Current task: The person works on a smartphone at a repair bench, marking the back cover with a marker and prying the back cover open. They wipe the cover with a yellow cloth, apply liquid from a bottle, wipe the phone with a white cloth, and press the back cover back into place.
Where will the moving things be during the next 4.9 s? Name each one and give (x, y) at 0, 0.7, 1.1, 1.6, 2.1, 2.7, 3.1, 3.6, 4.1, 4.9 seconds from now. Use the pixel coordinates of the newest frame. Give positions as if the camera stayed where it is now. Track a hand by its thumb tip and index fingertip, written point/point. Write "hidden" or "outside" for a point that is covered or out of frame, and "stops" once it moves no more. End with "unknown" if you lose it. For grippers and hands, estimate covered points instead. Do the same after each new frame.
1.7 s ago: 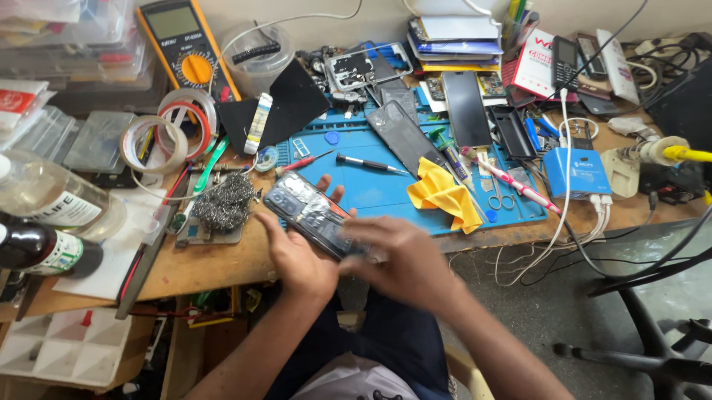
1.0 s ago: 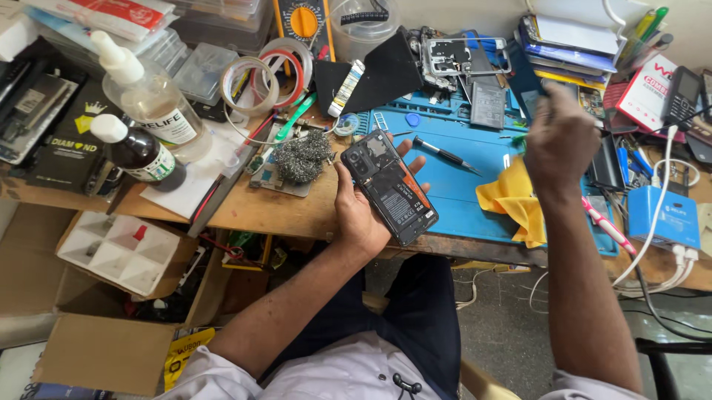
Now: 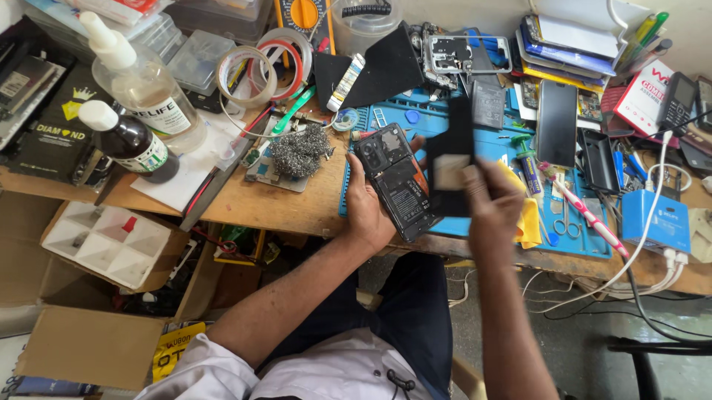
black smartphone body: (397, 182) (400, 191) (400, 194) (401, 197) (377, 201) (343, 198) (351, 202) (355, 200) (356, 202) (374, 208)
dark blue phone back cover with sticker: (451, 161) (490, 146) stops
black and silver precision screwdriver: (446, 155) (446, 155) (446, 155) (446, 155) (446, 155) (446, 155) (437, 155) (437, 89) (402, 92) (415, 125)
left hand: (346, 151)/(400, 135) (347, 156)/(407, 140) (350, 158)/(410, 144) (350, 160)/(412, 146) (324, 164)/(377, 144) (293, 168)/(328, 140) (295, 172)/(344, 149) (300, 175)/(339, 144) (300, 179)/(335, 146) (326, 166)/(364, 143)
right hand: (460, 171)/(463, 151) (525, 188)/(538, 172) (539, 179)/(555, 159) (524, 183)/(540, 165) (540, 176)/(549, 157) (551, 191)/(555, 183) (454, 177)/(447, 153) (427, 105)/(456, 70) (398, 112)/(422, 66) (412, 144)/(457, 106)

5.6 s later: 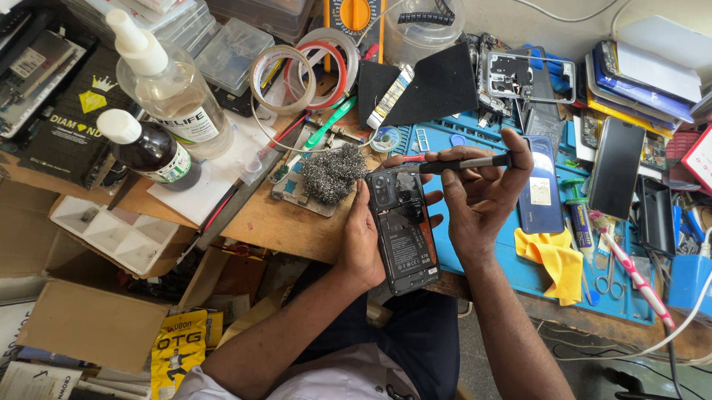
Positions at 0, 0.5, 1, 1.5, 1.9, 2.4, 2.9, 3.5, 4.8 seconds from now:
black smartphone body: (403, 229) (404, 230) (405, 232) (404, 230) (402, 228) (401, 226) (396, 222) (395, 217) (451, 196)
black and silver precision screwdriver: (462, 163) (445, 173) (440, 168) (440, 173) (431, 165) (429, 163) (446, 162) (474, 152) (491, 168)
left hand: (357, 179)/(400, 159) (362, 177)/(402, 158) (364, 173)/(407, 157) (369, 172)/(416, 181) (367, 170)/(412, 176) (366, 170)/(411, 174) (355, 167)/(396, 155) (372, 176)/(389, 147) (435, 220)/(443, 217)
right hand: (446, 172)/(504, 138) (430, 180)/(472, 145) (413, 170)/(434, 126) (410, 168)/(436, 118) (413, 175)/(430, 129) (413, 171)/(431, 124) (429, 165)/(478, 113) (462, 160)/(469, 137) (481, 247)/(463, 223)

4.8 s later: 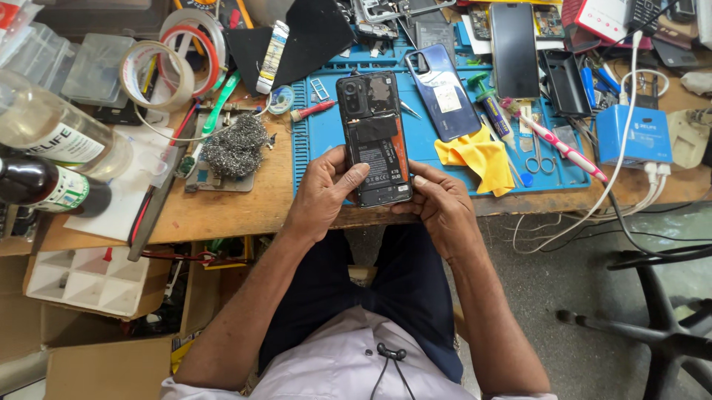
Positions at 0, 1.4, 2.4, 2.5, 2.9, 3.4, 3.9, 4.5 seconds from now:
black smartphone body: (375, 139) (325, 125) (351, 125) (352, 126) (361, 133) (380, 161) (382, 168) (365, 144)
dark blue phone back cover with sticker: (443, 93) (445, 91) (344, 125) (344, 125) (355, 133) (376, 163) (379, 169) (362, 145)
left hand: (366, 166)/(374, 162) (303, 137)/(314, 115) (328, 137)/(342, 114) (332, 138)/(343, 115) (344, 145)/(356, 122) (344, 116)/(365, 123) (351, 126)/(365, 125) (343, 130)/(353, 122)
right hand: (419, 176)/(399, 161) (440, 124)/(472, 83) (382, 139)/(387, 117) (382, 138)/(387, 117) (389, 119)/(392, 96) (396, 120)/(390, 108) (394, 127)/(389, 106) (391, 158)/(384, 142)

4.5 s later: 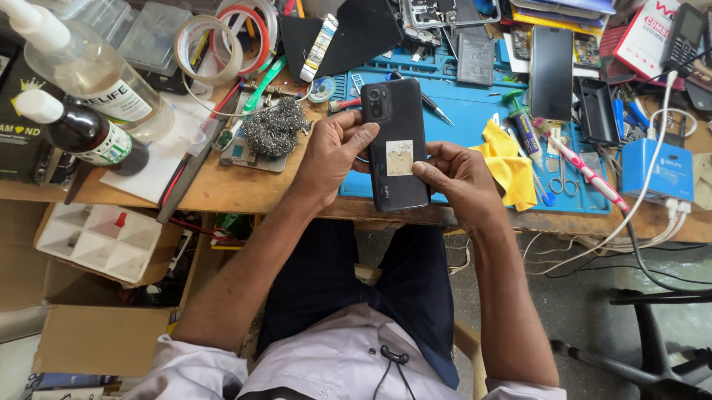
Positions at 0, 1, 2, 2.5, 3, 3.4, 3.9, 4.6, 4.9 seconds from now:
black smartphone body: (395, 144) (315, 165) (261, 198) (244, 208) (342, 203) (396, 189) (376, 159) (386, 158) (389, 159)
dark blue phone back cover with sticker: (395, 144) (315, 165) (261, 198) (244, 208) (342, 203) (396, 189) (376, 157) (386, 156) (389, 157)
yellow cloth: (507, 167) (532, 83) (504, 84) (395, 153) (499, 61) (490, 63) stops
left hand: (377, 128)/(387, 122) (312, 198)/(315, 171) (254, 227)/(259, 200) (240, 239)/(240, 202) (325, 222)/(335, 204) (375, 184)/(397, 161) (326, 136)/(372, 109) (336, 133)/(382, 103) (347, 133)/(391, 104)
right hand: (418, 162)/(412, 146) (529, 128)/(550, 88) (510, 98)/(517, 74) (402, 196)/(402, 168) (496, 126)/(512, 83) (411, 211)/(405, 187) (383, 216)/(412, 169) (388, 210)/(405, 171) (392, 217)/(407, 182)

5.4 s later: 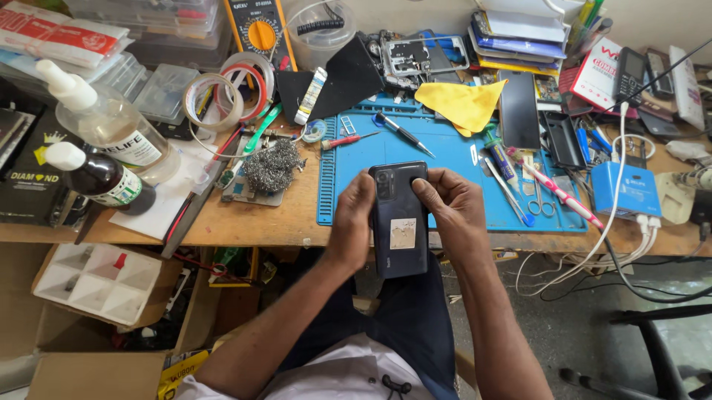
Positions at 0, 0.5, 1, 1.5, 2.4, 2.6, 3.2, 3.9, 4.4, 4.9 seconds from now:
black smartphone body: (399, 220) (395, 219) (389, 198) (391, 186) (384, 193) (382, 197) (391, 220) (385, 208) (372, 197) (367, 204)
dark blue phone back cover with sticker: (399, 220) (395, 219) (389, 198) (391, 186) (384, 193) (382, 197) (391, 220) (385, 208) (372, 197) (367, 204)
left hand: (371, 177)/(393, 179) (365, 168)/(383, 183) (374, 189)/(383, 192) (385, 214)/(389, 207) (370, 172)/(384, 161) (380, 179)/(388, 169) (394, 201)/(400, 193) (383, 186)/(389, 176) (372, 176)/(375, 159) (364, 182)/(366, 164)
right hand: (414, 184)/(410, 178) (412, 201)/(407, 197) (409, 211)/(402, 201) (411, 211)/(403, 200) (404, 221)/(395, 209) (402, 209)/(409, 188) (399, 181)/(400, 166) (435, 198)/(440, 174) (564, 168)/(570, 148) (632, 160)/(636, 150)

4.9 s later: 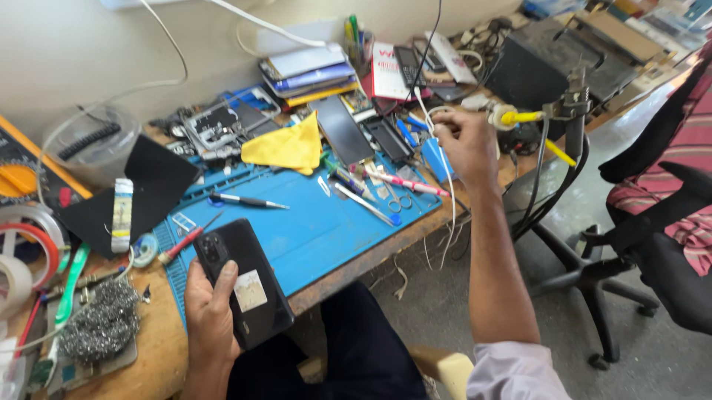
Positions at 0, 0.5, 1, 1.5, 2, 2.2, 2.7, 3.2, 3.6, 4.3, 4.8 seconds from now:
black smartphone body: (245, 283) (243, 287) (249, 285) (263, 268) (268, 274) (270, 273) (267, 259) stops
dark blue phone back cover with sticker: (245, 283) (243, 287) (249, 285) (263, 269) (267, 274) (270, 273) (266, 259) stops
pale blue-white wiping cloth: hidden hidden (369, 121) (418, 141) (397, 285) (373, 289) (223, 290) outside outside outside outside
left hand: (230, 264)/(225, 244) (231, 267)/(226, 248) (238, 263)/(234, 246) (270, 246)/(266, 225) (279, 260)/(255, 243) (281, 261)/(258, 247) (106, 351)/(87, 332) outside outside outside outside
right hand: (437, 129)/(436, 120) (402, 153)/(401, 137) (373, 105)/(372, 101) (429, 105)/(426, 108) (403, 243)/(401, 231) (375, 255)/(374, 245) (223, 283)/(202, 265) outside outside outside outside

